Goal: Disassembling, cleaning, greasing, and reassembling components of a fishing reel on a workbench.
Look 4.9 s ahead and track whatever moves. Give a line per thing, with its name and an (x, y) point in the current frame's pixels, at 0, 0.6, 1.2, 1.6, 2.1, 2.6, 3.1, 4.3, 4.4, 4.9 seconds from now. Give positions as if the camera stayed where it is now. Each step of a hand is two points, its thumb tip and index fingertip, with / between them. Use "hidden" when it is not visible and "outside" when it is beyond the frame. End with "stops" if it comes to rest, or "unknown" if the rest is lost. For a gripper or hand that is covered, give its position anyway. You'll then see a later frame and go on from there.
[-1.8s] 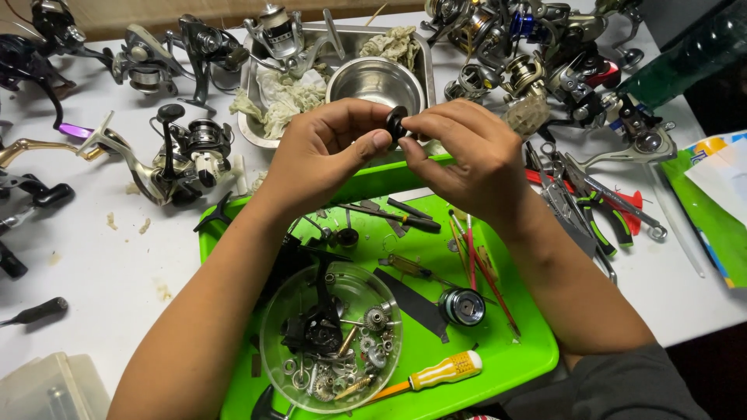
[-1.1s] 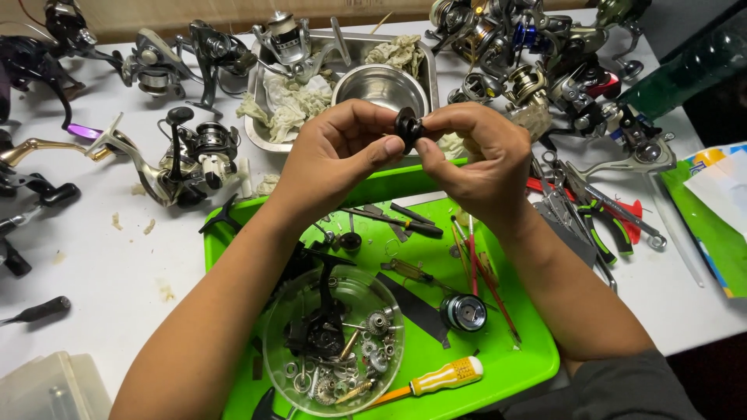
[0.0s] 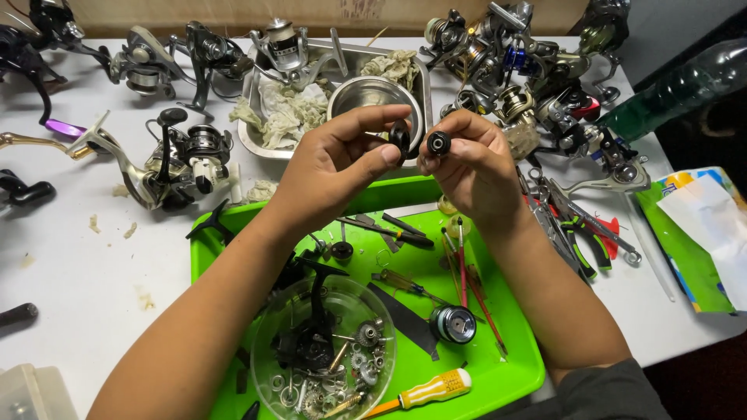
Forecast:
small black bushing with bearing: (439, 144) (415, 146) (411, 148) (410, 148) (410, 148) (411, 148) (409, 153) hidden hidden hidden
left hand: (396, 154)/(409, 113) (397, 155)/(409, 119) (400, 161)/(411, 121) (400, 162)/(408, 123) (399, 167)/(407, 124) (406, 176)/(405, 125) (406, 182)/(408, 131) (400, 152)/(398, 119) (398, 149)/(397, 122) (406, 155)/(400, 124)
right hand: (452, 147)/(438, 138) (427, 148)/(422, 134) (421, 152)/(417, 140) (415, 150)/(415, 140) (414, 160)/(418, 144) (416, 159)/(417, 142) (413, 160)/(413, 146) (406, 148)/(413, 144) (404, 151)/(415, 144) (406, 151)/(418, 122)

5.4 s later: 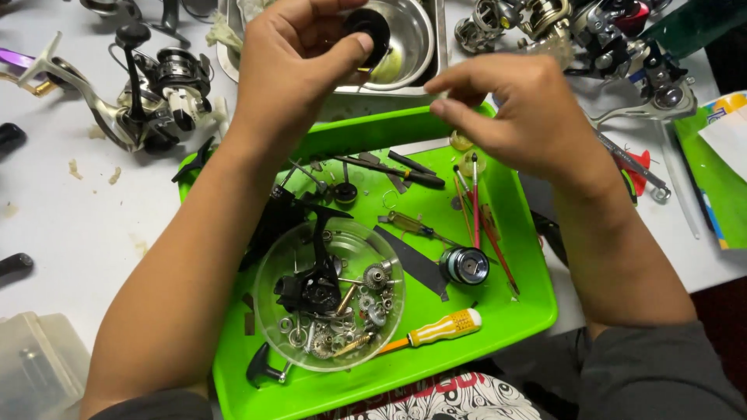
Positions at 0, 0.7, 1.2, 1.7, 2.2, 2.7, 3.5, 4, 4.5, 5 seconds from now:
black round reel part with metal shaft: (365, 35) (365, 33) (371, 37) (391, 56) (402, 72) (405, 69) (409, 61) (411, 61) (412, 71) (416, 79)
small black bushing with bearing: hidden hidden hidden hidden (408, 70) (407, 67) (412, 57) (415, 56) (416, 68) (421, 76)
thin wire retaining clip: (391, 199) hidden hidden (426, 40) (412, 52) (415, 48) (433, 33) (434, 34) (432, 49) (423, 62)
left hand: (368, 42)/(367, 4) (366, 37)/(354, 21) (373, 43)/(374, 6) (391, 65)/(396, 28) (401, 74)/(409, 44) (394, 75)/(409, 39) (399, 76)/(408, 32) (399, 75)/(411, 31) (397, 71)/(414, 33) (403, 79)/(420, 41)
right hand: (430, 104)/(427, 92) (391, 207)/(396, 194) (399, 202)/(401, 196) (430, 53)/(436, 28) (421, 63)/(419, 46) (425, 57)/(425, 41) (449, 37)/(443, 21) (451, 39)/(445, 23) (447, 50)/(439, 37) (439, 65)/(429, 52)

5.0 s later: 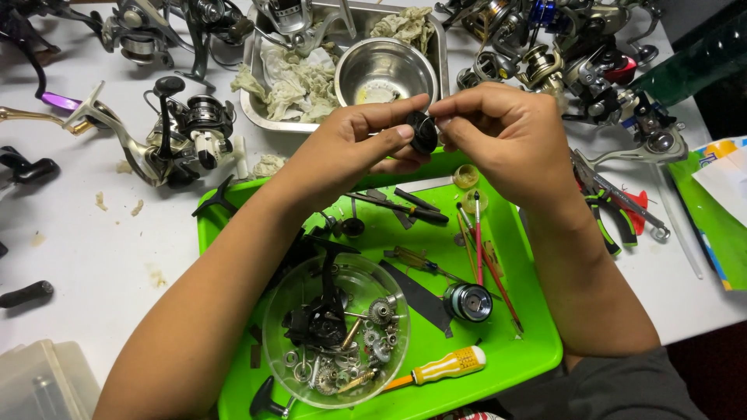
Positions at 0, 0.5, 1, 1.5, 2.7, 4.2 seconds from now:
black round reel part with metal shaft: (423, 132) (423, 136) (423, 133) (417, 118) (422, 112) (423, 116)
small black bushing with bearing: (427, 129) (427, 135) (425, 126) (422, 117) (429, 112) hidden
left hand: (411, 133)/(426, 98) (414, 139)/(431, 102) (416, 141)/(430, 100) (408, 128)/(420, 83) (413, 132)/(424, 82) (420, 140)/(429, 85)
right hand: (443, 120)/(434, 109) (438, 121)/(431, 116) (437, 120)/(431, 109) (432, 115)/(432, 92) (433, 116)/(439, 96) (434, 118)/(441, 106)

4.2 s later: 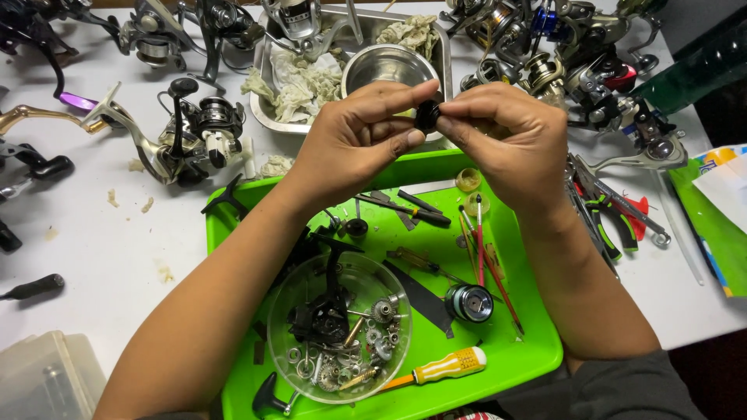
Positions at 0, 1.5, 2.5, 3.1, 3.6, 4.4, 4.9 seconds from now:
black round reel part with metal shaft: (426, 117) (421, 111) (411, 117) (405, 113) (382, 105) stops
screwdriver with clear amber handle: (433, 268) (433, 268) (433, 268) (433, 268) (433, 268) (423, 260) (445, 215)
left hand: (423, 140)/(433, 88) (414, 134)/(426, 83) (409, 126)/(417, 117) (410, 113)/(391, 104) (376, 103)/(373, 92) stops
right hand: (437, 120)/(444, 108) (430, 120)/(437, 100) (420, 133)/(420, 126) (442, 124)/(443, 93) (500, 203)/(500, 200) (432, 266)/(443, 260) (441, 224)/(439, 221)

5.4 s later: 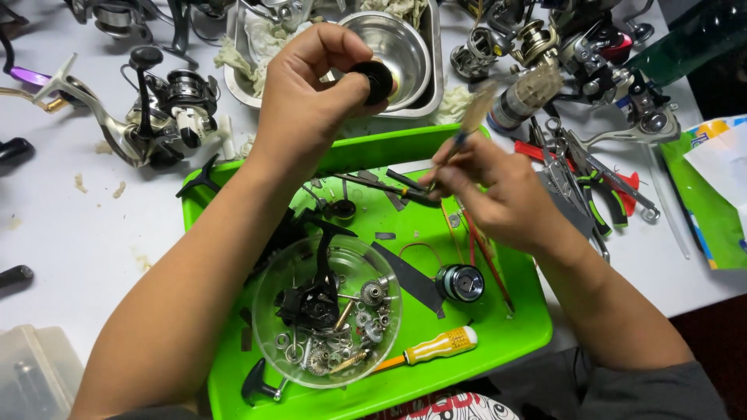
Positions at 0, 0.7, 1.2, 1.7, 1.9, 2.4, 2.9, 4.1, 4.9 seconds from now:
black round reel part with metal shaft: (372, 82) (390, 97) (388, 97) (389, 99) (388, 102) (390, 99) (391, 100) (391, 72) (409, 76)
small black bushing with bearing: hidden hidden hidden hidden hidden hidden hidden (392, 71) (411, 76)
screwdriver with clear amber handle: (460, 138) (543, 38) (529, 47) (528, 60) (515, 76) (531, 81) (517, 110) (444, 162) (375, 231)
left hand: (372, 79)/(365, 65) (389, 96)/(392, 67) (387, 99)/(392, 66) (386, 101)/(394, 71) (385, 101)/(393, 74) (386, 97)/(392, 67) (387, 94)/(393, 68) (384, 97)/(389, 37) (405, 116)/(404, 48)
right hand: (439, 176)/(435, 171) (449, 76)/(481, 61) (439, 83)/(468, 66) (440, 85)/(472, 77) (434, 96)/(460, 90) (440, 94)/(476, 88) (437, 108)/(466, 103) (479, 202)/(467, 183) (419, 97)/(431, 83)

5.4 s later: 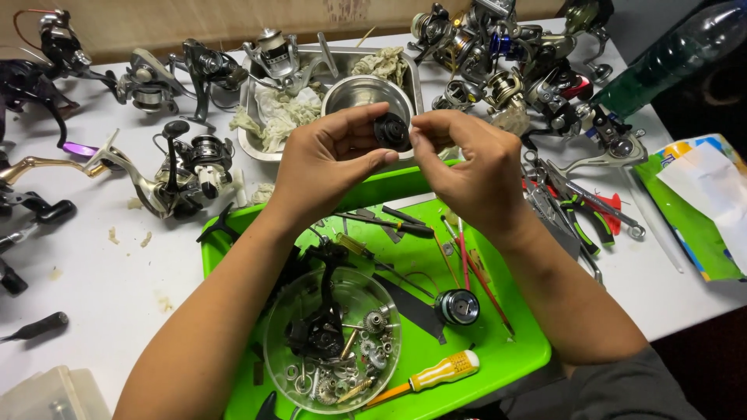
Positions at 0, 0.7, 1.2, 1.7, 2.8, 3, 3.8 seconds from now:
black round reel part with metal shaft: (391, 132) (357, 116) (354, 121) (338, 108) (358, 114) (362, 127) (360, 114)
crumpled stained tissue: (441, 146) (441, 146) (441, 146) (438, 145) (355, 86) (355, 100) (366, 94)
left hand: (396, 159)/(385, 106) (363, 130)/(359, 87) (359, 133)/(350, 87) (347, 124)/(338, 87) (357, 127)/(348, 94) (358, 124)/(360, 110) (355, 112)/(354, 111)
right hand: (412, 130)/(411, 124) (471, 154)/(458, 117) (493, 181)/(491, 142) (453, 143)/(443, 112) (376, 118)/(359, 105) (373, 125)/(363, 117) (376, 120)/(376, 97)

